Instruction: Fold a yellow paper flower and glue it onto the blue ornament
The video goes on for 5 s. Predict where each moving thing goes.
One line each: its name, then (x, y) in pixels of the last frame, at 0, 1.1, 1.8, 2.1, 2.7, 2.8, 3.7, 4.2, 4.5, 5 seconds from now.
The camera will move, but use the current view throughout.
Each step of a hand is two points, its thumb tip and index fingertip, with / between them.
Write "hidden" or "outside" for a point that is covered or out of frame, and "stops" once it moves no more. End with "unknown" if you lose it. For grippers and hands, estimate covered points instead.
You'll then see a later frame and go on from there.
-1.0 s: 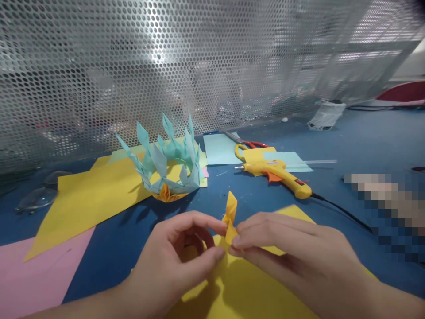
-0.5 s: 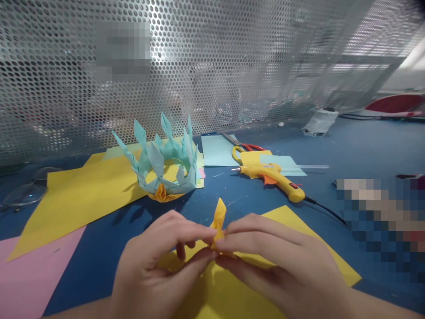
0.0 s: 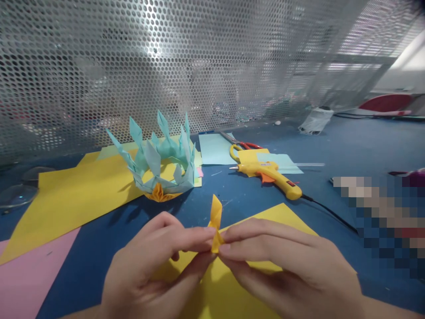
yellow paper flower: (215, 228) (202, 235) (219, 263) (220, 262) (222, 260) (223, 266) (212, 239) (210, 227) (211, 230) (207, 231)
left hand: (210, 247)/(225, 237) (206, 259)/(234, 253) (210, 258)/(244, 252) (216, 266)/(257, 251) (215, 253)/(251, 255) (215, 258)/(256, 252) (211, 250)/(226, 221) (211, 220)/(217, 213) (206, 216)/(203, 200) (215, 234)/(215, 199)
right hand: (240, 249)/(232, 260) (243, 249)/(225, 258) (247, 249)/(275, 265) (252, 247)/(261, 253) (251, 257)/(267, 255) (252, 257)/(269, 258) (250, 226)/(284, 232) (244, 213)/(233, 218) (255, 185)/(256, 176) (261, 176)/(281, 174)

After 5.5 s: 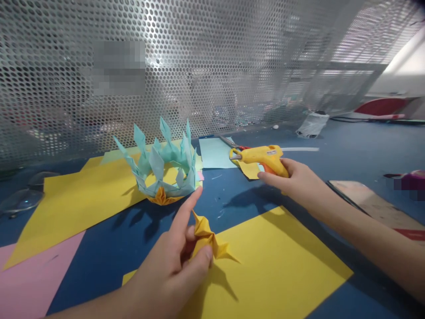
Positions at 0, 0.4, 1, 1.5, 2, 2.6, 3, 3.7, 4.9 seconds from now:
yellow paper flower: (210, 239) (211, 233) (211, 228) (208, 228) (209, 228) stops
yellow hot glue gun: (266, 159) (269, 157) (271, 183) (264, 193) (262, 194) (262, 195) (262, 195) (266, 188) (277, 175)
left hand: (215, 235)/(205, 186) (222, 234)/(209, 189) (223, 231)/(202, 188) (221, 230)/(202, 189) (221, 234)/(198, 190) stops
right hand: (267, 169)/(273, 169) (266, 174)/(277, 176) (274, 195)/(292, 203) (276, 196)/(291, 207) (276, 194)/(293, 206) (275, 191)/(278, 200) (277, 190)/(275, 198) (282, 191)/(302, 201) (281, 176)/(302, 196)

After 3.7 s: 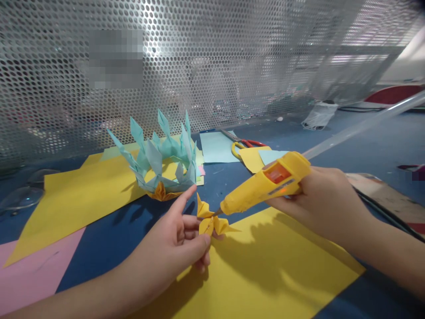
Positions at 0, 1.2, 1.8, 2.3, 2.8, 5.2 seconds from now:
yellow hot glue gun: (270, 182) (283, 167) (273, 180) (273, 182) (274, 181) (279, 184)
right hand: (288, 185)/(310, 195) (287, 169)/(310, 190) (289, 182)/(312, 201) (286, 178)/(296, 197) (288, 178)/(312, 202) (291, 184)/(311, 195)

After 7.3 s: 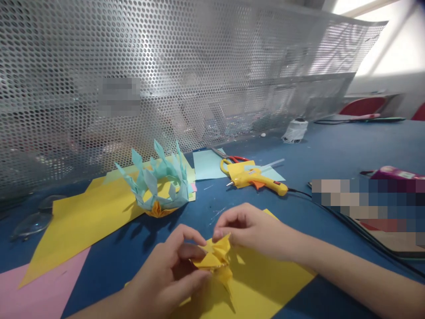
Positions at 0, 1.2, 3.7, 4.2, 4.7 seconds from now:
yellow paper flower: (216, 258) (234, 304) (233, 229) (226, 226) (224, 213)
light blue origami crown: (160, 187) (160, 187) (160, 187) (160, 187) (170, 194)
left hand: (221, 264)/(213, 251) (227, 297)/(202, 291) unknown
right hand: (220, 233)/(225, 242) (229, 289)/(239, 296) (238, 217)/(249, 215) (236, 218)/(245, 221) (231, 201)/(231, 203)

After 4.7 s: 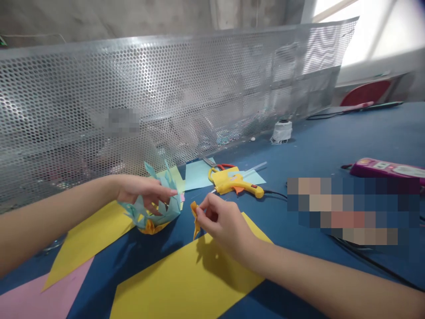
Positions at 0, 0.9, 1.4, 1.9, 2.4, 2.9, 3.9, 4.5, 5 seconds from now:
yellow paper flower: (196, 219) (192, 201) (189, 204) (188, 208) (187, 209) (182, 210) (177, 218) (181, 220) (177, 257)
light blue origami crown: (154, 206) (168, 216) (169, 218) (168, 221) (166, 220) (164, 216) (160, 215) (164, 216) (173, 214)
left hand: (186, 188)/(184, 193) (184, 214)/(193, 203) (179, 222)/(189, 200) (179, 224)/(188, 202) (178, 223)/(189, 203) (176, 211)/(186, 196) (175, 220)/(181, 205) (173, 218)/(177, 212) (168, 262)/(164, 250)
right hand: (201, 209)/(204, 210) (210, 205)/(213, 222) (203, 208)/(206, 224) (202, 213)/(202, 223) (200, 213)/(198, 221) (194, 219)/(189, 224) (182, 223)/(187, 228) (182, 226)/(180, 227) (189, 256)/(188, 255)

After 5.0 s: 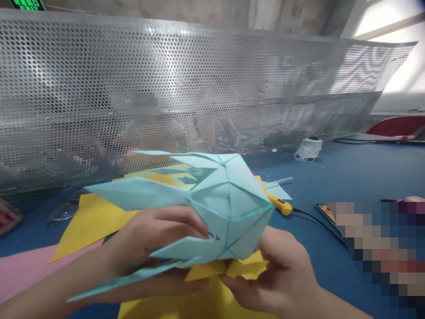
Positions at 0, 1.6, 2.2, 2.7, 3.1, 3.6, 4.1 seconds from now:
yellow paper flower: (229, 268) (223, 262) (206, 230) (200, 221) (202, 225) (215, 242) (222, 230)
light blue origami crown: (209, 213) (202, 221) (189, 223) (186, 219) (187, 219) (195, 222) (197, 220)
right hand: (231, 266)/(237, 267) (227, 276)/(228, 272) (220, 244)/(230, 264) (258, 192)/(264, 222) (234, 214)/(235, 190) (217, 255)/(215, 248) (226, 231)/(227, 237)

